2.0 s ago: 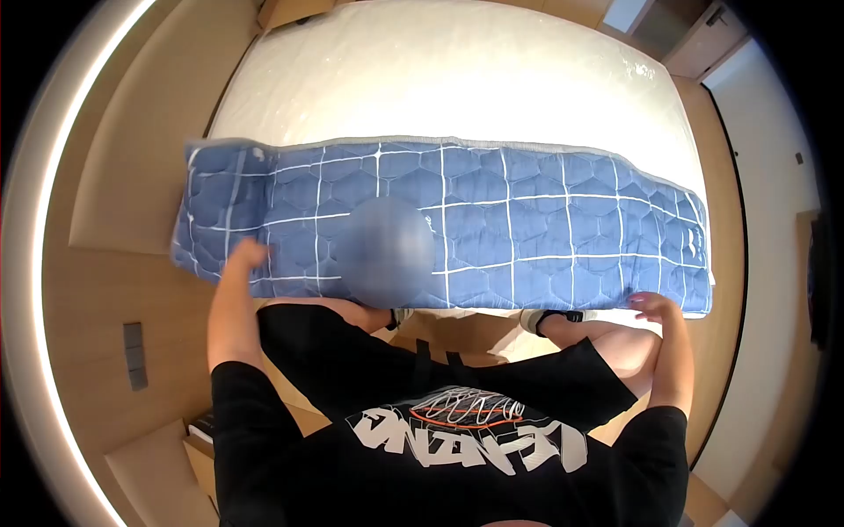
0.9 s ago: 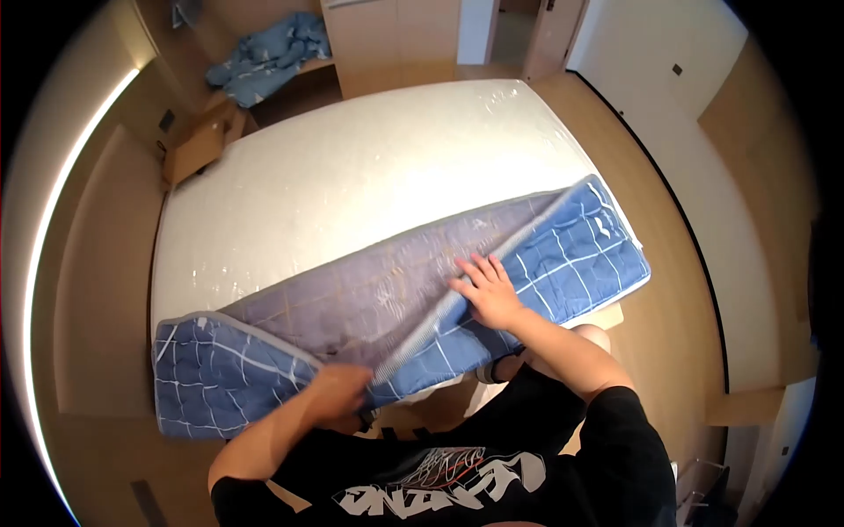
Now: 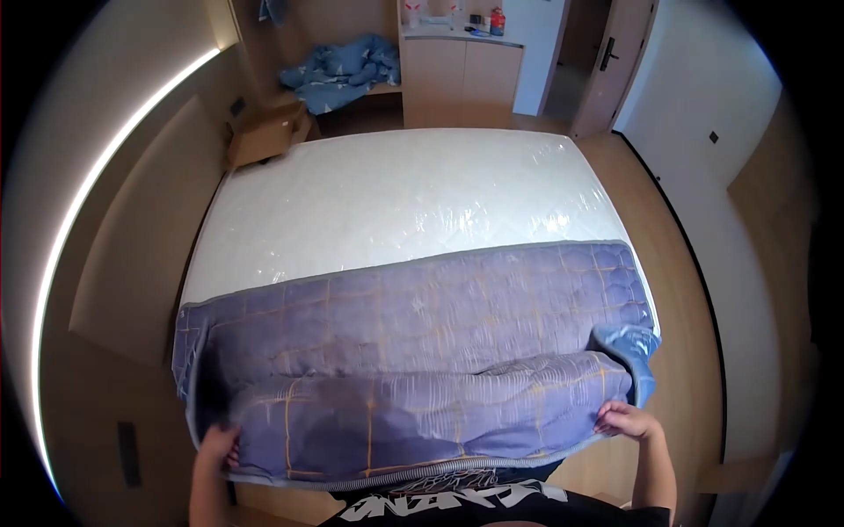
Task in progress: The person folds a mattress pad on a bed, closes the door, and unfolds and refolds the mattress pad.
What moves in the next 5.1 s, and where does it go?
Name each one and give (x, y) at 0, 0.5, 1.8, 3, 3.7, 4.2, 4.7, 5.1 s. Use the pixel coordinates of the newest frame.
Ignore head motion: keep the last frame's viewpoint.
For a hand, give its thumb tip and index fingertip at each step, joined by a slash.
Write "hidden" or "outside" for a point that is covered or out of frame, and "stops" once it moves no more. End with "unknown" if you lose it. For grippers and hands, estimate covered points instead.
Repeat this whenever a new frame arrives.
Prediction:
blue and purple quilted mattress pad: (415, 362) (407, 357) (362, 313) (399, 410) (398, 279) (439, 299) (424, 286) (434, 309)
left hand: (238, 423)/(235, 435) (253, 438)/(246, 438) (83, 352)/(91, 351) unknown
right hand: (605, 412)/(603, 422) (653, 378)/(664, 382) (762, 264)/(758, 266) unknown

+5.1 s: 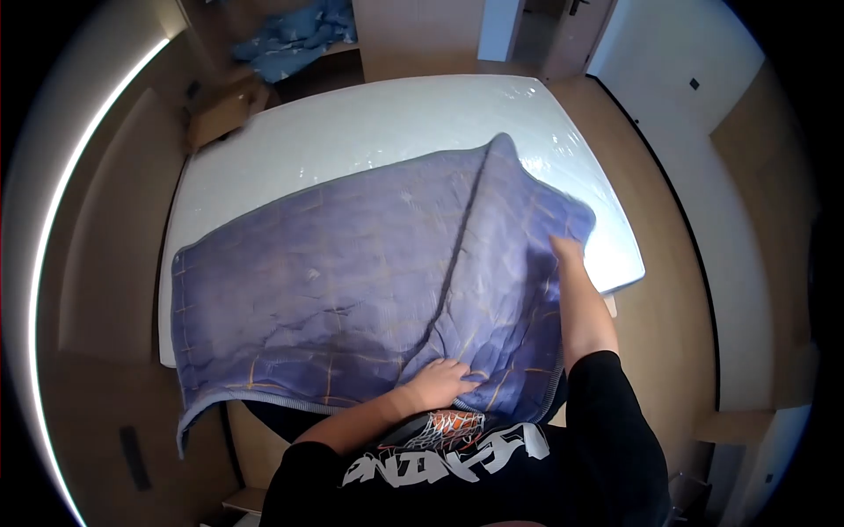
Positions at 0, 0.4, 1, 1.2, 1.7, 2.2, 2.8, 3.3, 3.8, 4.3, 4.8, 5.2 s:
blue and purple quilted mattress pad: (396, 283) (381, 283) (422, 237) (417, 324) (430, 358) (452, 396) (444, 324) (456, 344) (492, 358) (536, 371) (500, 345) (522, 329)
left hand: (455, 390)/(479, 384) (439, 396)/(459, 387) (355, 208)/(354, 202) (428, 207)/(436, 188) (530, 292)/(528, 273) (553, 331)/(582, 277) (545, 341)/(564, 315) (457, 225)/(468, 204) (445, 232)/(460, 205) (566, 259)/(569, 233) (541, 319)/(558, 271) (549, 308)/(557, 251)
right hand: (549, 237)/(563, 245) (562, 263)/(560, 267) (652, 286)/(629, 256) (682, 348)/(661, 324) (600, 367)/(615, 334) (597, 362)/(609, 341) (585, 372)/(628, 309) (640, 334)/(681, 303) (674, 346)/(685, 336) (632, 319)/(674, 278) (657, 293)/(671, 281) (688, 249)/(691, 260)

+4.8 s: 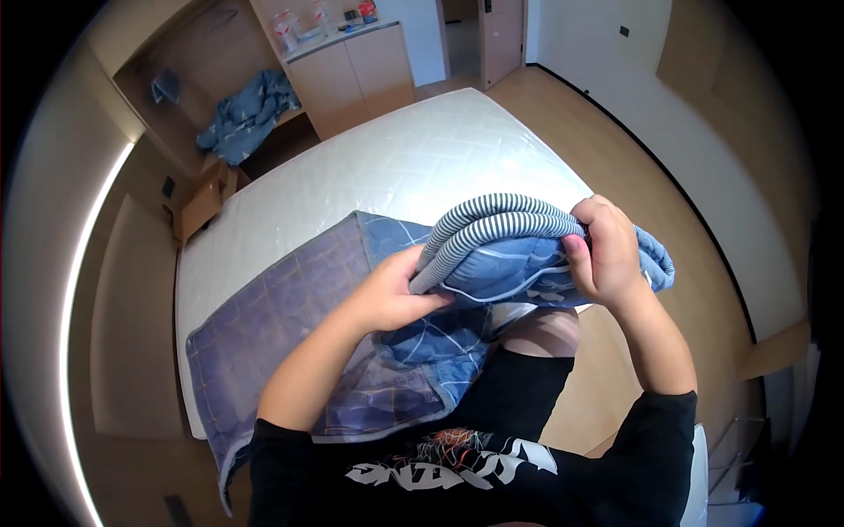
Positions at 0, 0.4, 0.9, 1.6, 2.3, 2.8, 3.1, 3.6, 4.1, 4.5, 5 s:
blue and purple quilted mattress pad: (402, 340) (435, 323) (464, 298) (424, 303) (433, 276) (450, 275) (467, 265) (327, 286) (337, 245) (348, 199) (375, 240)
left hand: (452, 308)/(457, 258) (471, 297)/(465, 241) (460, 306)/(474, 273) (442, 243)/(443, 220) (437, 210)/(433, 190) (421, 263)/(433, 254) (438, 244)/(437, 235) (265, 172)/(277, 154) (305, 163)/(320, 162) (357, 126)/(352, 123) (261, 330)/(246, 288)
right hand: (560, 238)/(573, 218) (593, 178)/(607, 189) (628, 186)/(632, 194) (675, 37)/(671, 46) outside (656, 35)/(672, 53) outside unknown

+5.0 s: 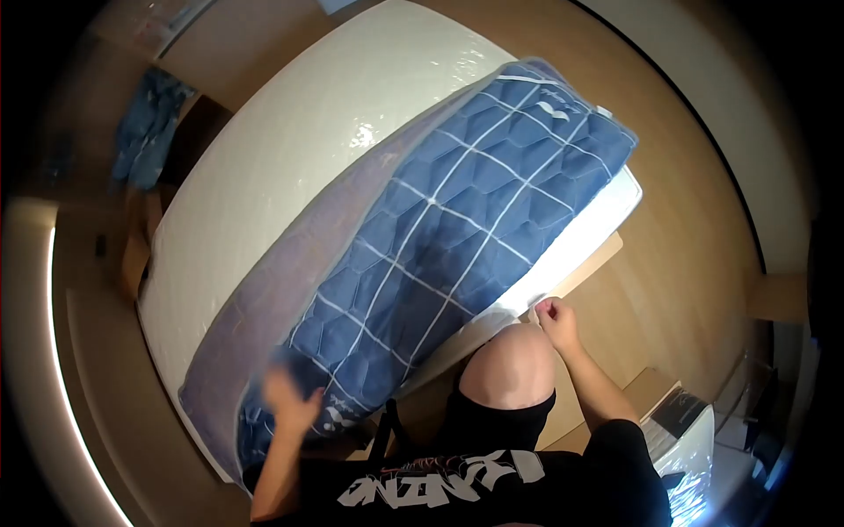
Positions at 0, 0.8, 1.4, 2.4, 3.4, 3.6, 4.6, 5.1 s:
blue and purple quilted mattress pad: (382, 270) (364, 308) (363, 298) (399, 242) (365, 208) (298, 298) (297, 402) (292, 403)
left hand: (319, 391)/(286, 364) (246, 397)/(241, 388) (232, 316)/(231, 311) (318, 234)/(304, 220) (381, 231)/(373, 214) (321, 251)/(349, 237) (365, 429)/(361, 419) (342, 453)/(337, 439)
right hand: (541, 304)/(544, 311) (380, 202)/(381, 193) (384, 158)/(388, 151) (500, 95)/(500, 84) (522, 176)/(533, 142) (456, 310)/(448, 285) (393, 465)/(385, 433) (372, 478)/(370, 453)

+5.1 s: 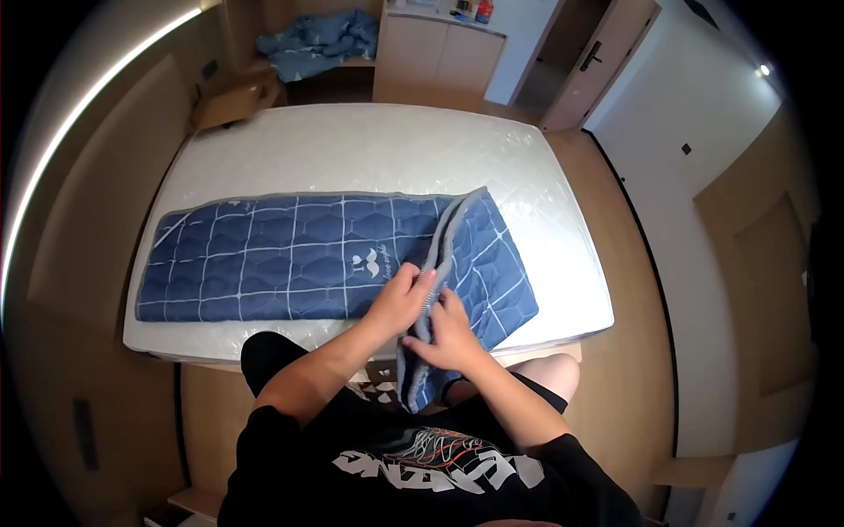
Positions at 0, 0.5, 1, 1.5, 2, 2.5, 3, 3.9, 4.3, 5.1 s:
blue and purple quilted mattress pad: (363, 263) (337, 253) (369, 255) (394, 259) (380, 253) (312, 257) (275, 265) (318, 245) (380, 260) (345, 253)
left hand: (431, 283)/(424, 279) (421, 340)/(430, 313) (411, 344)/(405, 320) (399, 359)/(392, 345) (326, 298)/(316, 303) (192, 296)/(195, 311) (161, 303)/(160, 308) (298, 297)/(296, 265) (277, 329)/(276, 293) (284, 319)/(266, 290)
right hand: (412, 340)/(432, 312) (406, 290)/(431, 273) (634, 177)/(645, 180) (502, 351)/(507, 341) (450, 303)/(436, 316) (449, 317)/(440, 324) (429, 330)/(425, 341) (422, 277)/(412, 287) (374, 283)/(385, 282) (354, 224)/(366, 235)

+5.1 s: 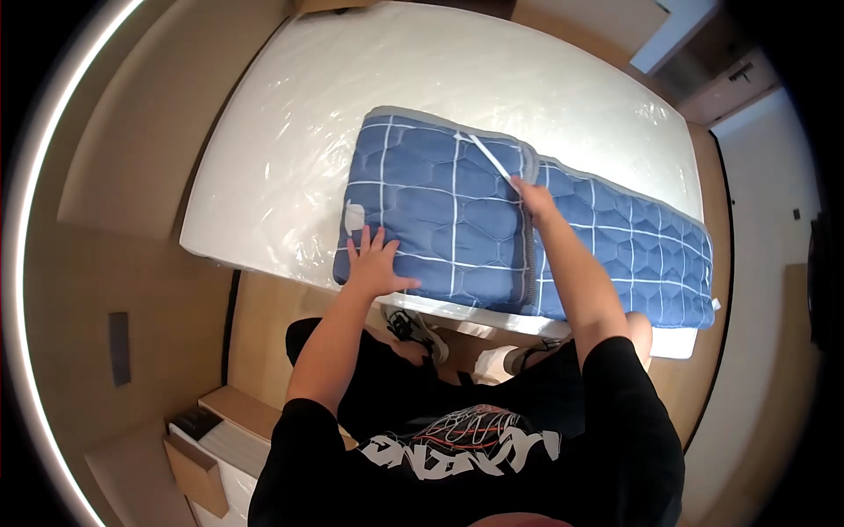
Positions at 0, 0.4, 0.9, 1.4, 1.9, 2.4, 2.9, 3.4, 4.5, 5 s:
blue and purple quilted mattress pad: (508, 231) (495, 221) (451, 215) (438, 195) (442, 173) (453, 187) (399, 175) (341, 184) (418, 197) (489, 217)
left hand: (415, 287)/(394, 244) (436, 280)/(426, 226) (232, 213)/(222, 213) (327, 185)/(322, 172) (374, 165)/(387, 138) (315, 140)/(316, 132) (228, 183)/(209, 196) (205, 219)/(203, 229) (205, 241)/(215, 239) (236, 240)/(243, 243)
right hand: (513, 182)/(520, 194) (522, 180)/(524, 191) (471, 100)/(454, 93) (507, 157)/(510, 139) (511, 195)/(503, 186) (495, 164)/(511, 163) (508, 155)/(513, 158) (512, 158)/(520, 162) (436, 256)/(446, 223) (481, 327)/(477, 291)

